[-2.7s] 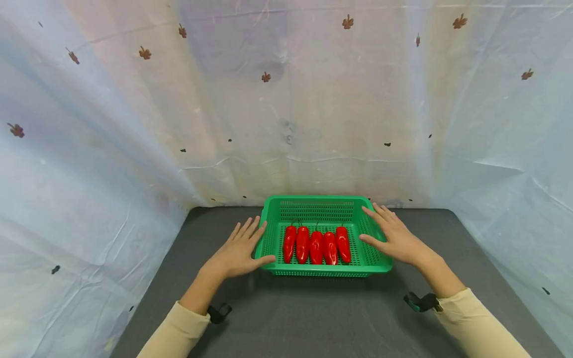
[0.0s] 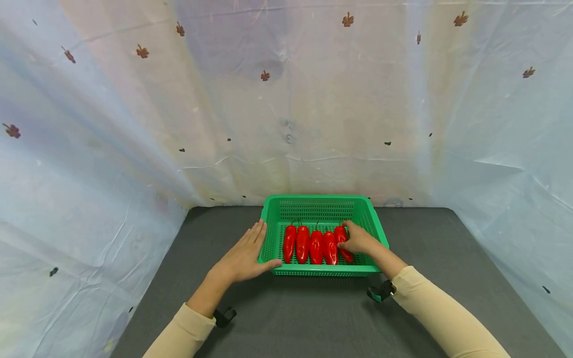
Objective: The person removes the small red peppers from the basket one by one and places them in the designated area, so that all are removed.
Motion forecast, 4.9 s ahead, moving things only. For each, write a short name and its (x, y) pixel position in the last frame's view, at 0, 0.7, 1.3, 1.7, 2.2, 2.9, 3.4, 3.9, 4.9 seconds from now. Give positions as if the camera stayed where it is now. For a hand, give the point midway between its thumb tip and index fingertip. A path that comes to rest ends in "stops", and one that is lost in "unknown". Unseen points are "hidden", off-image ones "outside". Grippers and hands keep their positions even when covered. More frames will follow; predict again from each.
small red pepper: (343, 244) (343, 243) (341, 236) (346, 230) (362, 224) (385, 220) (395, 230) (395, 245) (397, 249)
right hand: (337, 236) (338, 234) (337, 225) (342, 219) (358, 213) (384, 209) (393, 221) (391, 236) (394, 234)

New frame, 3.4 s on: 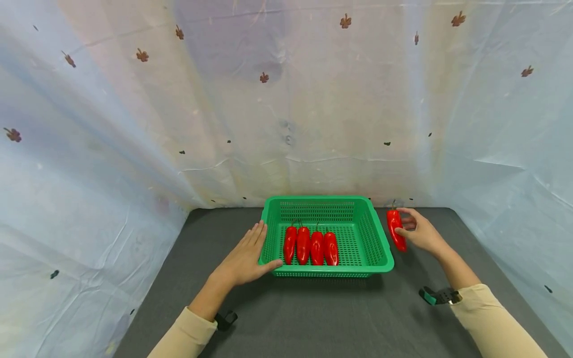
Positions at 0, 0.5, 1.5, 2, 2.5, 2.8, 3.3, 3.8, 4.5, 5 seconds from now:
small red pepper: (395, 230) (395, 245) (397, 249) stops
right hand: (393, 221) (392, 236) (395, 234) (391, 221) (382, 213) (374, 213) (358, 216) (345, 221) (332, 231) (327, 238)

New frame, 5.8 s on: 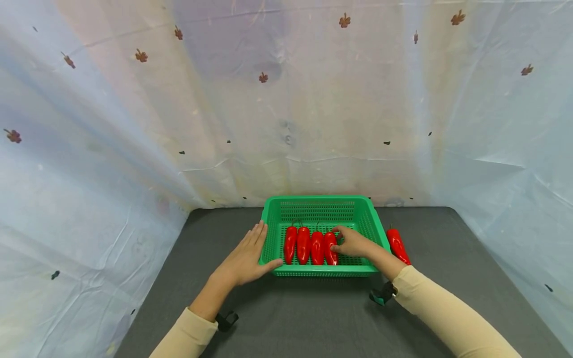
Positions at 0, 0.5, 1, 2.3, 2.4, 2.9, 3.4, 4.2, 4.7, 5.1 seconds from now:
small red pepper: (329, 249) (330, 249) (332, 247) (356, 225) (360, 223) (383, 220) (403, 218) (412, 237) (411, 243) (411, 245)
right hand: (328, 241) (328, 242) (329, 239) (356, 214) (361, 212) (385, 209) (405, 208) (414, 226) (413, 234) (412, 235)

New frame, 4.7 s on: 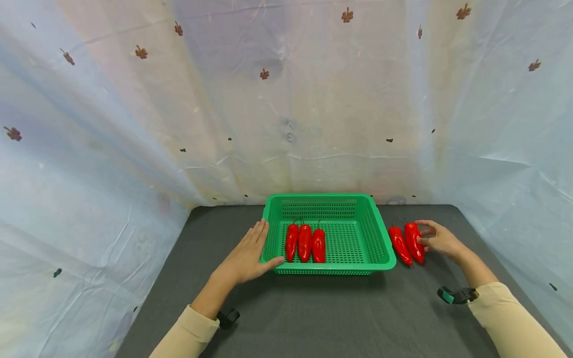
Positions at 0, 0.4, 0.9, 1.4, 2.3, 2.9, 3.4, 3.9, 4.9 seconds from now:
right hand: (416, 233) (415, 234) (416, 234) (415, 226) (390, 209) (366, 208) (348, 214) (335, 221) (318, 230)

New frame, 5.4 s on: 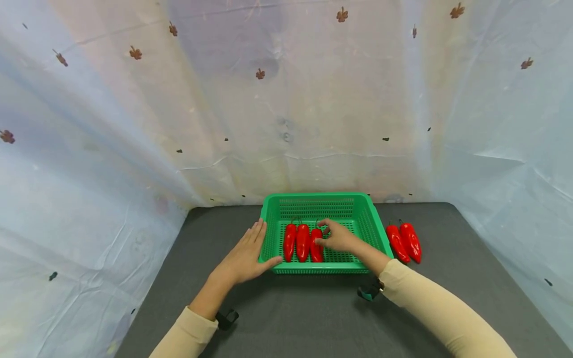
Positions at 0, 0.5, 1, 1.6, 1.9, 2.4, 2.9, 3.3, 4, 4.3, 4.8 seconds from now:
small red pepper: (316, 246) (316, 246) (316, 246) (318, 245) (319, 245) (321, 244) (323, 237) (329, 229) (352, 220) (363, 218) (382, 217)
right hand: (313, 235) (313, 237) (313, 238) (314, 238) (314, 238) (314, 234) (317, 226) (325, 218) (349, 208) (361, 206) (379, 205)

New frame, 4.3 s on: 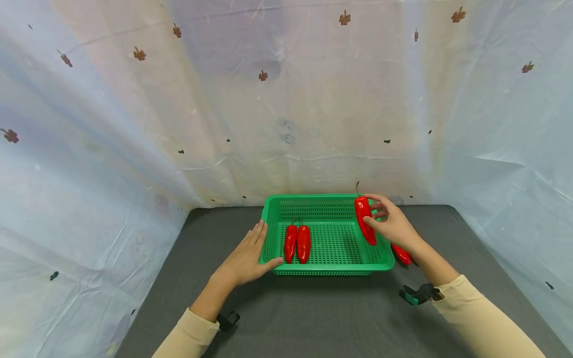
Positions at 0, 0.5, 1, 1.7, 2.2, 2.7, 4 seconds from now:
small red pepper: (364, 220) (383, 219) (404, 221) (423, 227) (428, 238) (425, 242) (427, 245)
right hand: (362, 208) (380, 206) (402, 209) (423, 217) (430, 228) (427, 234) (427, 235)

